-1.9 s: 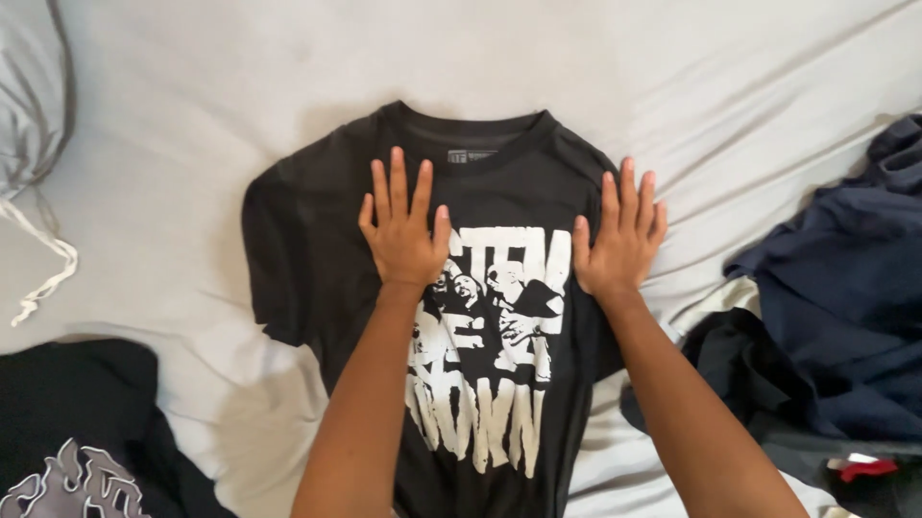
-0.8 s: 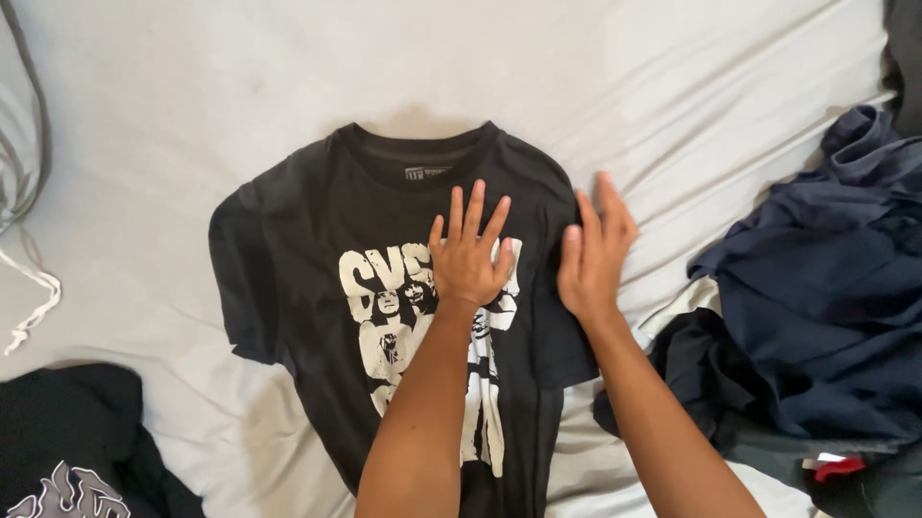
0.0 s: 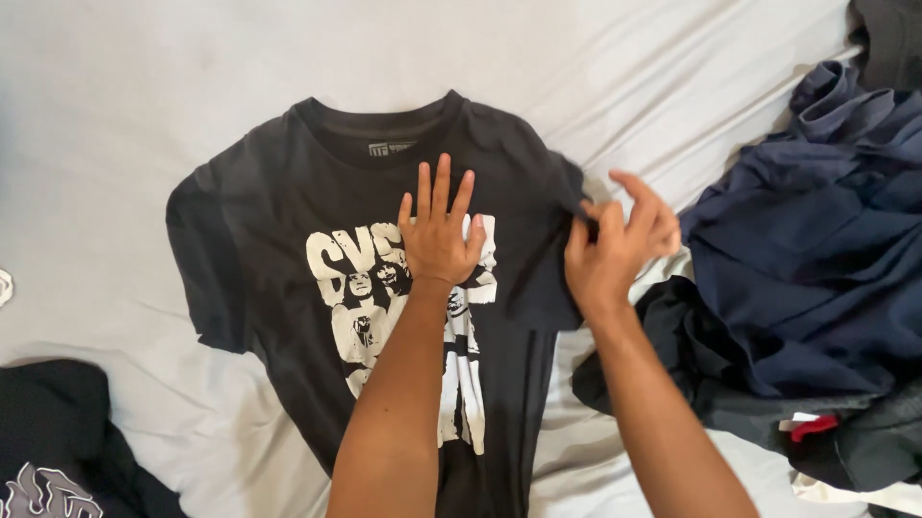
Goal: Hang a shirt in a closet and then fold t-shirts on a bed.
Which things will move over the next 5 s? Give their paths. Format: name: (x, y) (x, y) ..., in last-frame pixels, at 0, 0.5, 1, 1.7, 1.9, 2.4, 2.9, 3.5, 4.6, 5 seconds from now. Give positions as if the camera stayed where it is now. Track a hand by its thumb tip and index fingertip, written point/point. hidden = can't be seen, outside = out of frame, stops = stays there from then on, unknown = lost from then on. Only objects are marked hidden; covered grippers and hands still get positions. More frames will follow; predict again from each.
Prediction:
black System of a Down t-shirt: (403, 309) (403, 310) (402, 309) (408, 309) (407, 307) (412, 306) (413, 308) (415, 300) (426, 313) (423, 316)
left hand: (476, 218)/(468, 172) (477, 222)/(470, 174) (477, 219)/(469, 172) (482, 218)/(475, 170) (482, 218)/(475, 169) (485, 217)/(480, 168) (487, 219)/(481, 170) (485, 213)/(478, 165) (399, 286)/(379, 248) (398, 286)/(381, 246)
right hand: (582, 219)/(588, 217) (596, 185)/(610, 160) (586, 204)/(613, 197) (540, 239)/(576, 206) (564, 237)/(585, 224) (639, 188)/(653, 176) (590, 170)/(605, 164) (508, 216)/(523, 166) (516, 211)/(531, 164) (513, 221)/(531, 176)

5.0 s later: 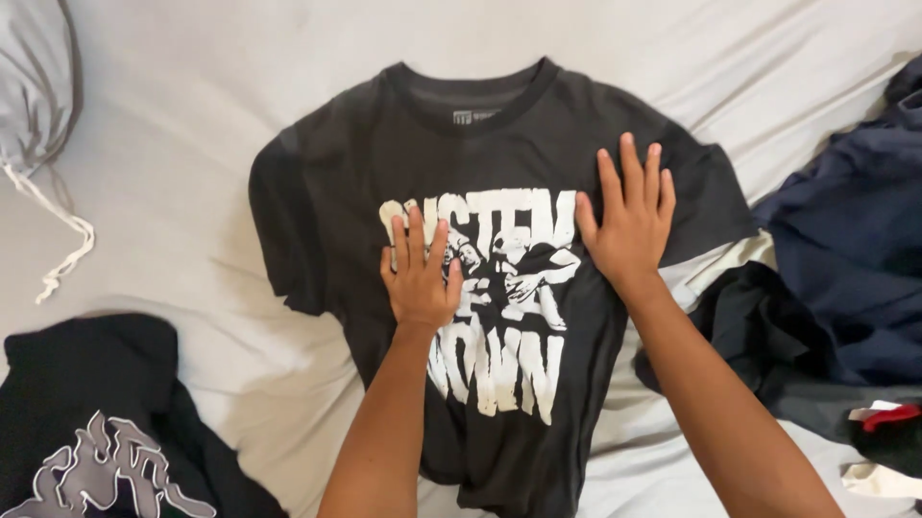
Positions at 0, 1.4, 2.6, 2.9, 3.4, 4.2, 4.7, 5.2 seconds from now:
black System of a Down t-shirt: (481, 291) (416, 407) outside (429, 465) (447, 433) (458, 388) (464, 386) (463, 405)
left hand: (454, 263)/(443, 221) outside outside outside outside outside outside outside
right hand: (580, 199)/(602, 155) (481, 463)/(484, 424) outside outside outside outside outside outside

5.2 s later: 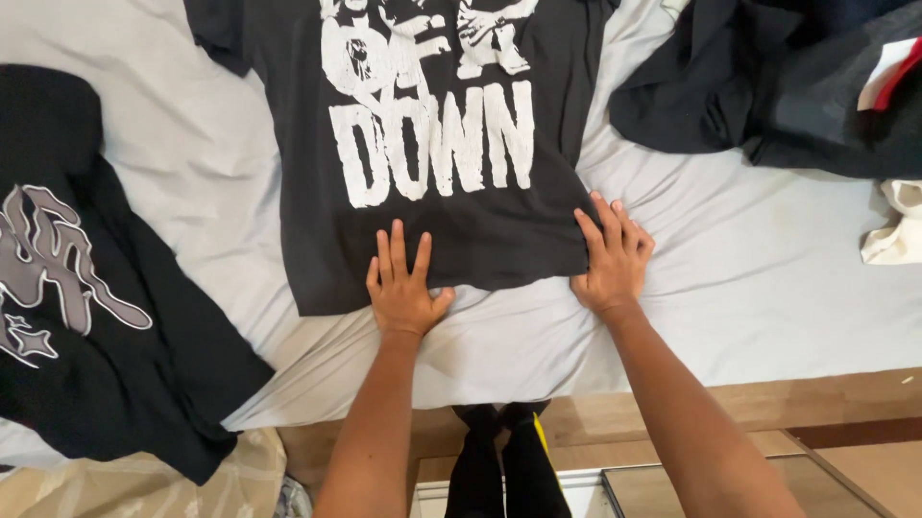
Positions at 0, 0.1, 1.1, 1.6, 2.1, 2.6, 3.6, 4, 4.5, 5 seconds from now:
black System of a Down t-shirt: (426, 35) (425, 46) (372, 124) (356, 72) (374, 89) (338, 108) (254, 156) (270, 154) (284, 122) (303, 120)
left hand: (449, 286)/(426, 235) (445, 292)/(425, 239) (482, 402)/(497, 367) (493, 411)/(498, 377) (451, 383)/(442, 343) (445, 320)/(450, 279) (252, 383)/(228, 344) (160, 408)/(118, 371) (236, 400)/(163, 366) (384, 340)/(362, 286)
right hand: (575, 248)/(578, 211) (579, 259)/(577, 217) (645, 367)/(649, 336) (587, 393)/(590, 346) (518, 342)/(502, 316) (500, 343)/(492, 337) (313, 376)/(256, 337) (349, 380)/(287, 342) (436, 331)/(422, 287) (454, 319)/(433, 277)

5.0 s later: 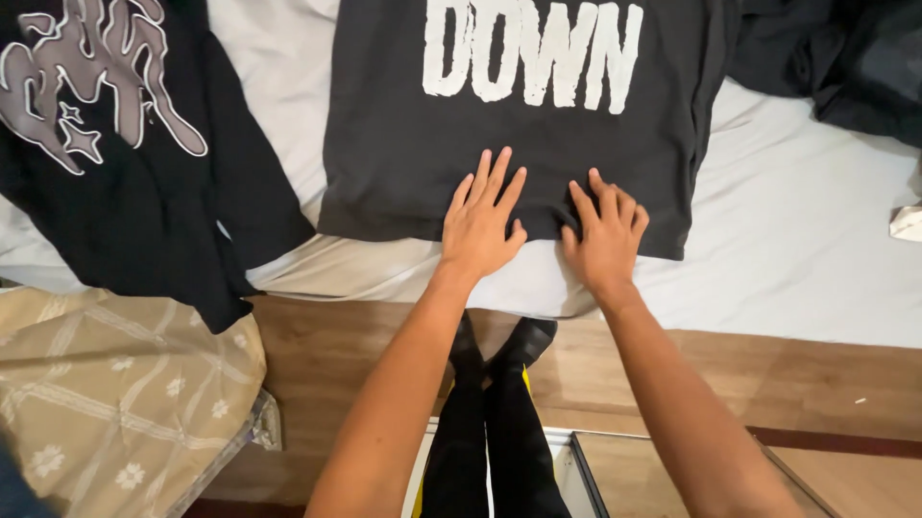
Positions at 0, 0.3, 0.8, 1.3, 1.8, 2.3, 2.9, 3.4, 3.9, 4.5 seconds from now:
black System of a Down t-shirt: (536, 7) (547, 22) (561, 9) outside outside outside (580, 25) (576, 48) (580, 45) (592, 25)
left hand: (515, 225)/(522, 168) (518, 232)/(524, 169) (516, 244)/(527, 188) (518, 241)/(529, 186) (524, 247)/(534, 184) (523, 251)/(533, 187) (528, 249)/(540, 188) (529, 249)/(540, 189) (531, 246)/(544, 189) (534, 248)/(549, 189)
right hand: (571, 231)/(572, 185) (623, 235)/(627, 170) (612, 228)/(632, 190) (616, 227)/(638, 189) (628, 227)/(644, 182) (628, 250)/(641, 189) (634, 252)/(647, 195) (625, 231)/(649, 194) (629, 231)/(653, 194) (636, 240)/(655, 196)

